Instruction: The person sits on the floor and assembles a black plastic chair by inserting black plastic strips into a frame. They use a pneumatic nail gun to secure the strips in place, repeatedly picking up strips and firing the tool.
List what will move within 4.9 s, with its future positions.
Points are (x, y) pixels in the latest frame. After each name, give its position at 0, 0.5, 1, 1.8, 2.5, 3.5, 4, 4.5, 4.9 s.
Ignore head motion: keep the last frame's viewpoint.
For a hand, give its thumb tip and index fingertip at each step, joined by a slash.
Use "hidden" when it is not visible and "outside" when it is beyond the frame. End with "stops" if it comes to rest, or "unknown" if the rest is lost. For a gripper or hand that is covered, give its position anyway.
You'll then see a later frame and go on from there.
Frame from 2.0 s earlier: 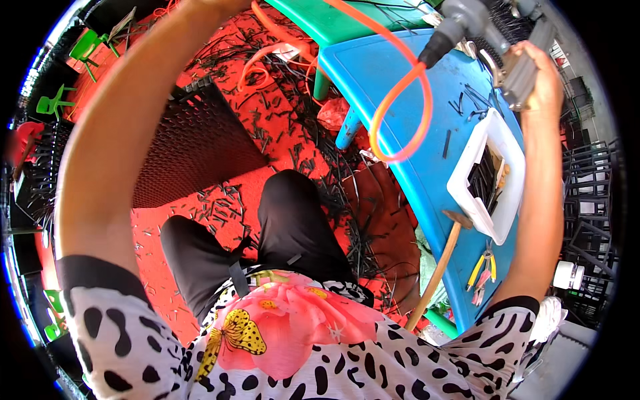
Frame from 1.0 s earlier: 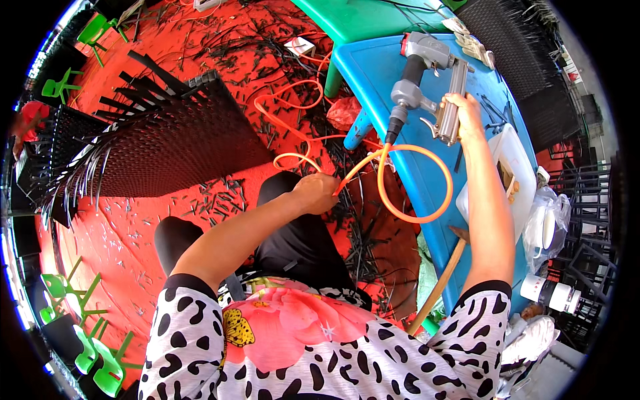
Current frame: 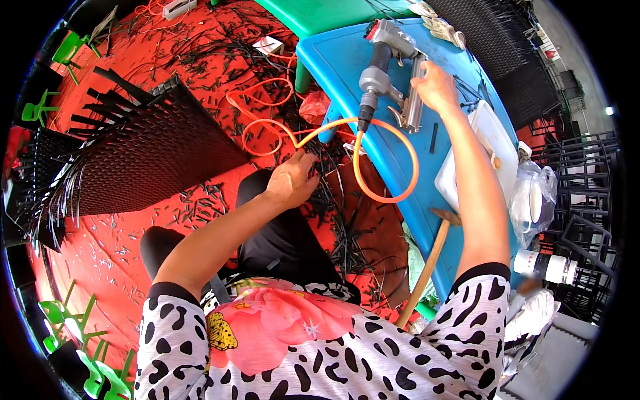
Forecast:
black woven chair frame: (140, 150) (140, 150) (140, 150) (140, 186) (158, 224) (157, 238) (169, 225) stops
left hand: (315, 181)/(313, 158) (251, 212)/(251, 195) (100, 196)/(87, 185) (94, 203)/(81, 199) (119, 253)/(94, 243) (163, 289)/(149, 271) (180, 273)/(167, 258) (188, 271)/(174, 257) (185, 268)/(168, 246)
right hand: (411, 79)/(423, 70) (364, 70)/(386, 61) (285, 73)/(300, 28) (209, 140)/(219, 103) (253, 140)/(248, 113) (275, 185)/(277, 172) (305, 170)/(303, 152) (310, 169)/(308, 147) (309, 165)/(305, 146)

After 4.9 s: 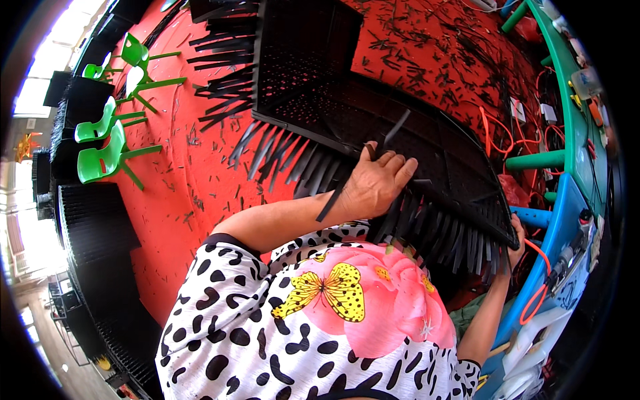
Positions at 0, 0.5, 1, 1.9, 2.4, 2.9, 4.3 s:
black woven chair frame: (375, 125) (377, 130) (393, 132) (422, 143) (448, 144) (446, 127) (432, 116)
left hand: (391, 188)/(411, 162) (377, 207)/(394, 206) (379, 204)/(390, 205) (350, 102)/(379, 46) (487, 240)/(537, 238) (508, 234)/(523, 235) (526, 217)/(526, 200)
right hand: (502, 233)/(511, 220) (503, 230)/(512, 218) (505, 227)/(514, 216) (517, 208)/(525, 201) (513, 206)/(535, 187) (552, 201)/(556, 196) (583, 170)/(576, 183)

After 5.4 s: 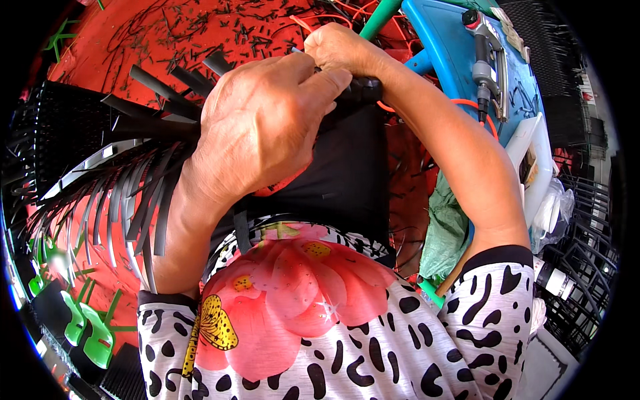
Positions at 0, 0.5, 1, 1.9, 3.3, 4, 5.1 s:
left hand: (316, 107)/(340, 75) (314, 104)/(337, 76) (304, 119)/(334, 82) (308, 122)/(342, 79) (308, 119)/(342, 79) (311, 110)/(331, 81) (320, 110)/(312, 89)
right hand: (303, 67)/(305, 68) (326, 47)/(306, 29) (328, 64)/(308, 58) (334, 86)/(294, 71) (337, 88)/(315, 75) (330, 111)/(342, 85) (335, 77)/(343, 66)

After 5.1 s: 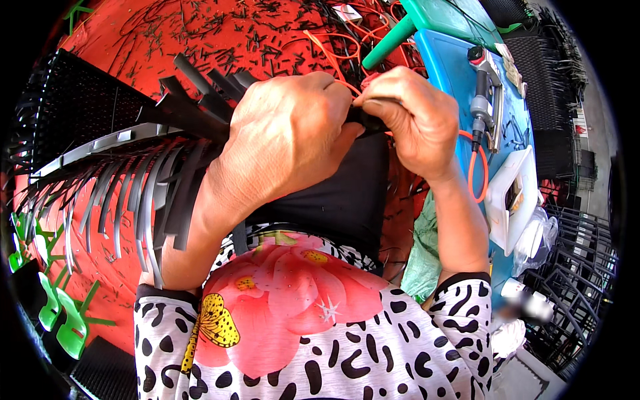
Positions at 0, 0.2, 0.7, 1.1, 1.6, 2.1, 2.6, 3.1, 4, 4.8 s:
grey pneumatic nail gun: (485, 90) (485, 90) (485, 90) (485, 90) (485, 90) (485, 90) (481, 81) (550, 92) (465, 178) (458, 195)
orange air hose: (467, 136) (467, 136) (467, 136) (467, 136) (467, 136) (467, 136) (467, 136) (455, 100) (378, 189) (375, 201)
black woven chair frame: (165, 130) (164, 133) (163, 135) (161, 138) (155, 128) (166, 114) (166, 146) (173, 150) (180, 156) (188, 159)
left hand: (340, 127)/(338, 108) (340, 127)/(335, 107) (337, 128)/(346, 100) (332, 133)/(357, 104) (335, 123)/(347, 102) (323, 53)/(330, 38) (338, 79)/(340, 61) (344, 96)/(352, 74) (351, 108)/(361, 91) (357, 115)/(365, 95)
right hand: (361, 101)/(370, 92) (351, 94)/(366, 95) (344, 91)/(348, 102) (349, 93)/(348, 104) (331, 149)/(343, 117) (350, 75)/(362, 57) (465, 87)/(477, 94) (548, 88)/(541, 66) (444, 242)/(437, 194) (443, 237)/(435, 200)

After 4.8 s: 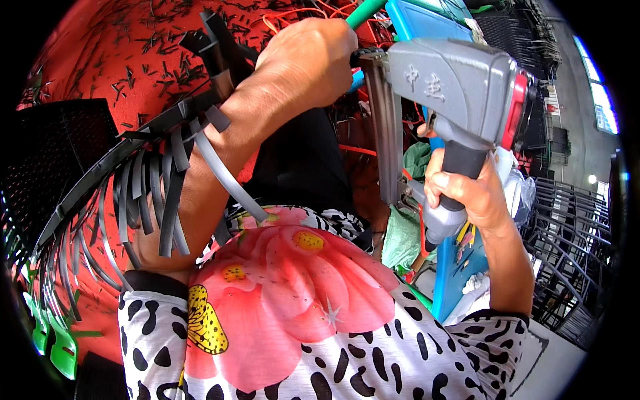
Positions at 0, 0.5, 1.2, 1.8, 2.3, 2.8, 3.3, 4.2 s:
grey pneumatic nail gun: (452, 120) (459, 117) (445, 65) (450, 60) stops
orange air hose: (358, 151) (357, 158) (380, 131) (373, 104) stops
black woven chair frame: (155, 130) (154, 125) (194, 115) (216, 83) (216, 83) (216, 83) (133, 113) (232, 92)
yellow-handled pliers: (466, 230) (466, 230) (466, 230) (466, 230) (464, 230) (532, 181) (392, 59) (482, 93)
white plastic tub: (494, 152) (494, 152) (494, 152) (499, 158) (509, 159) stops
left hand: (334, 65)/(341, 47) (336, 63)/(342, 45) (301, 51)/(313, 31) (258, 1)/outside outside (303, 16)/outside (313, 65)/outside (284, 44)/outside
right hand: (437, 176)/(422, 141) (444, 166)/(433, 157) (430, 68)/(440, 62) (498, 153)/(501, 153) (455, 229)/(466, 227) (519, 181)/(522, 175) (382, 78)/(396, 45) (471, 78)/(469, 96)

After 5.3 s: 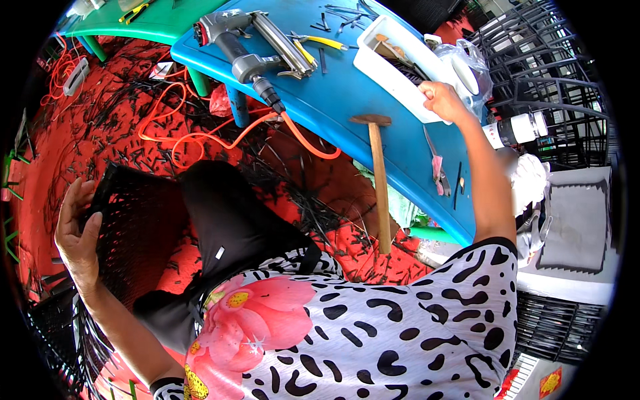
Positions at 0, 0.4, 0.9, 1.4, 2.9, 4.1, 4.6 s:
black woven chair frame: (135, 235) (135, 235) (135, 235) (135, 235) (135, 235) (103, 305) (108, 304)
pink-handled scissors: (437, 165) (438, 165) (381, 109) (329, 86) stops
clear plastic bag with white bowls: (465, 72) (465, 72) (465, 72) (467, 72) (457, 85) (276, 279) (276, 279)
left hand: (94, 215)/(79, 179) (99, 214)/(83, 179) (106, 219)/(93, 186) (104, 221)/(92, 188) (92, 218)/(80, 195) (133, 209)/(129, 210) (143, 210)/(134, 212)
right hand: (425, 103)/(424, 97) (436, 157)/(444, 158) (378, 96)/(383, 96) (468, 97)/(469, 96) (464, 125)/(469, 125) (132, 216)/(133, 214) (123, 230)/(149, 238)

